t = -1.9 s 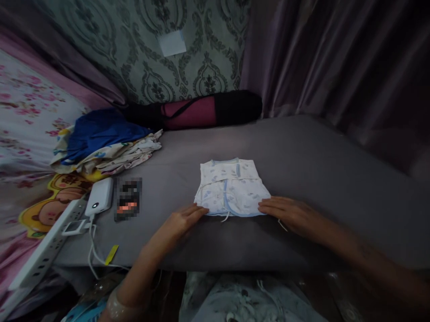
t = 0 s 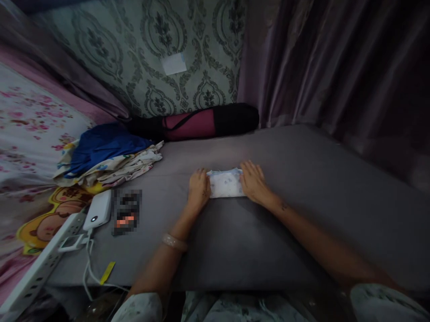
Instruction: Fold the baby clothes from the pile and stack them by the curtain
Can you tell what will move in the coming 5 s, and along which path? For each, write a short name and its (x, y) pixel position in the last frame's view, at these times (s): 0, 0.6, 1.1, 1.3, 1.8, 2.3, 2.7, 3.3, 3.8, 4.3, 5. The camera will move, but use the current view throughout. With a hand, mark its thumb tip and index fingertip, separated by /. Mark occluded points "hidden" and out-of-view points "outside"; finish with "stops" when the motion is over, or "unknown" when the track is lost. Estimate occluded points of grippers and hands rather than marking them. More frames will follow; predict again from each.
left hand: (208, 178)/(209, 171) (226, 186)/(223, 176) (212, 184)/(208, 175) (209, 185)/(204, 176) (214, 183)/(209, 172) (220, 183)/(215, 173) (226, 186)/(221, 176) (208, 177)/(209, 172) (199, 184)/(201, 177) (198, 184)/(201, 178) (192, 180)/(195, 176)
right hand: (242, 175)/(241, 164) (229, 189)/(225, 177) (233, 184)/(235, 172) (238, 183)/(243, 172) (242, 182)/(245, 170) (239, 182)/(241, 171) (235, 185)/(238, 174) (225, 184)/(226, 172) (216, 184)/(218, 172) (209, 186)/(213, 175) (198, 185)/(201, 175)

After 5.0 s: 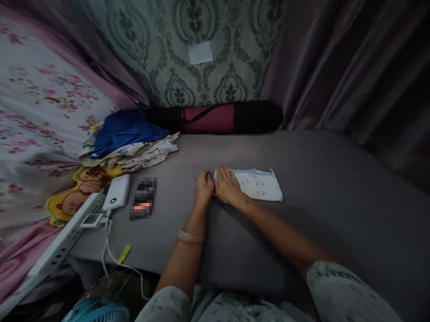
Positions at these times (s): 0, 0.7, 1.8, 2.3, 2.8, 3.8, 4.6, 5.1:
left hand: (208, 176)/(211, 172) (211, 175)/(213, 172) (228, 183)/(229, 180) (226, 175)/(224, 168) (225, 168)/(224, 166) (241, 184)/(241, 174) (237, 182)/(232, 173) (227, 183)/(222, 173)
right hand: (215, 182)/(218, 172) (222, 182)/(226, 171) (255, 186)/(257, 176) (264, 177)/(261, 172) (268, 173)/(263, 169) (244, 186)/(241, 174) (244, 185)/(245, 174) (256, 185)/(257, 175)

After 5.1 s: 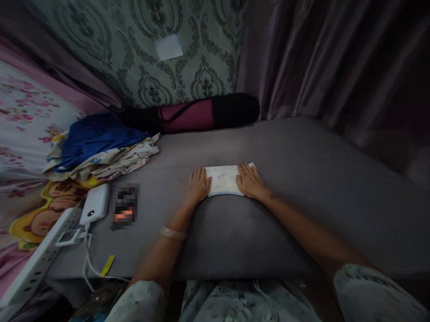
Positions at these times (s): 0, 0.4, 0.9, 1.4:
right hand: (238, 176)/(239, 166) (242, 175)/(244, 166) (225, 176)/(227, 166) (214, 176)/(216, 165)

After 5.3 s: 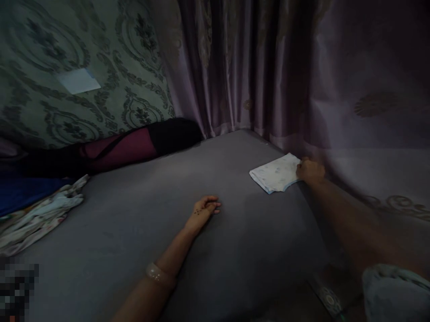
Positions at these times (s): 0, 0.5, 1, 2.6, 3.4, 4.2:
blue Pepsi T-shirt: (28, 191) (28, 191) (28, 191) hidden (153, 206) (188, 228)
left hand: (217, 204)/(218, 201) (194, 216)/(197, 212) (193, 217)/(196, 213) unknown

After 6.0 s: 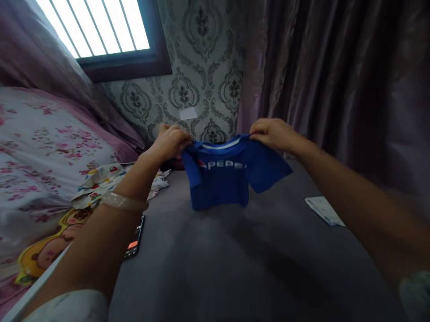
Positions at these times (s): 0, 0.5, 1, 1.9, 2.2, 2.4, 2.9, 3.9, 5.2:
blue Pepsi T-shirt: (223, 174) (223, 161) (223, 162) (223, 183) (229, 168) (225, 155) (223, 162) (232, 236) (229, 222)
left hand: (187, 132)/(187, 135) (186, 127)/(187, 126) unknown
right hand: (253, 127)/(252, 129) (253, 116)/(253, 118) (252, 121)/(250, 123) (257, 139)/(256, 141) (249, 121)/(249, 126) (251, 115)/(248, 120) (282, 102)/(268, 97) (240, 185)/(241, 187) (258, 186)/(260, 189)

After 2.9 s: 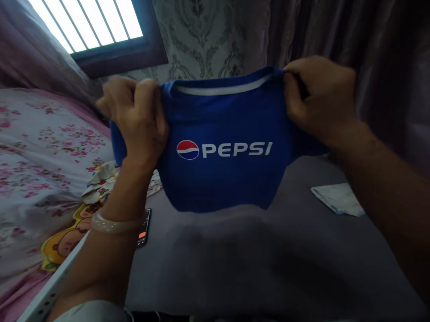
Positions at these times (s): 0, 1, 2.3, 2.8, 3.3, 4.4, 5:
blue Pepsi T-shirt: (222, 150) (236, 224) (233, 211) (233, 215) (232, 212) (232, 206) (233, 204)
left hand: (158, 97)/(162, 92) (209, 179)/(209, 181) (197, 178)/(196, 182) unknown
right hand: (285, 79)/(270, 75) (243, 175)/(244, 177) (262, 175)/(264, 178) (264, 170)/(264, 170) (270, 173)/(272, 173) (264, 184)/(261, 185) (281, 245)/(270, 219)

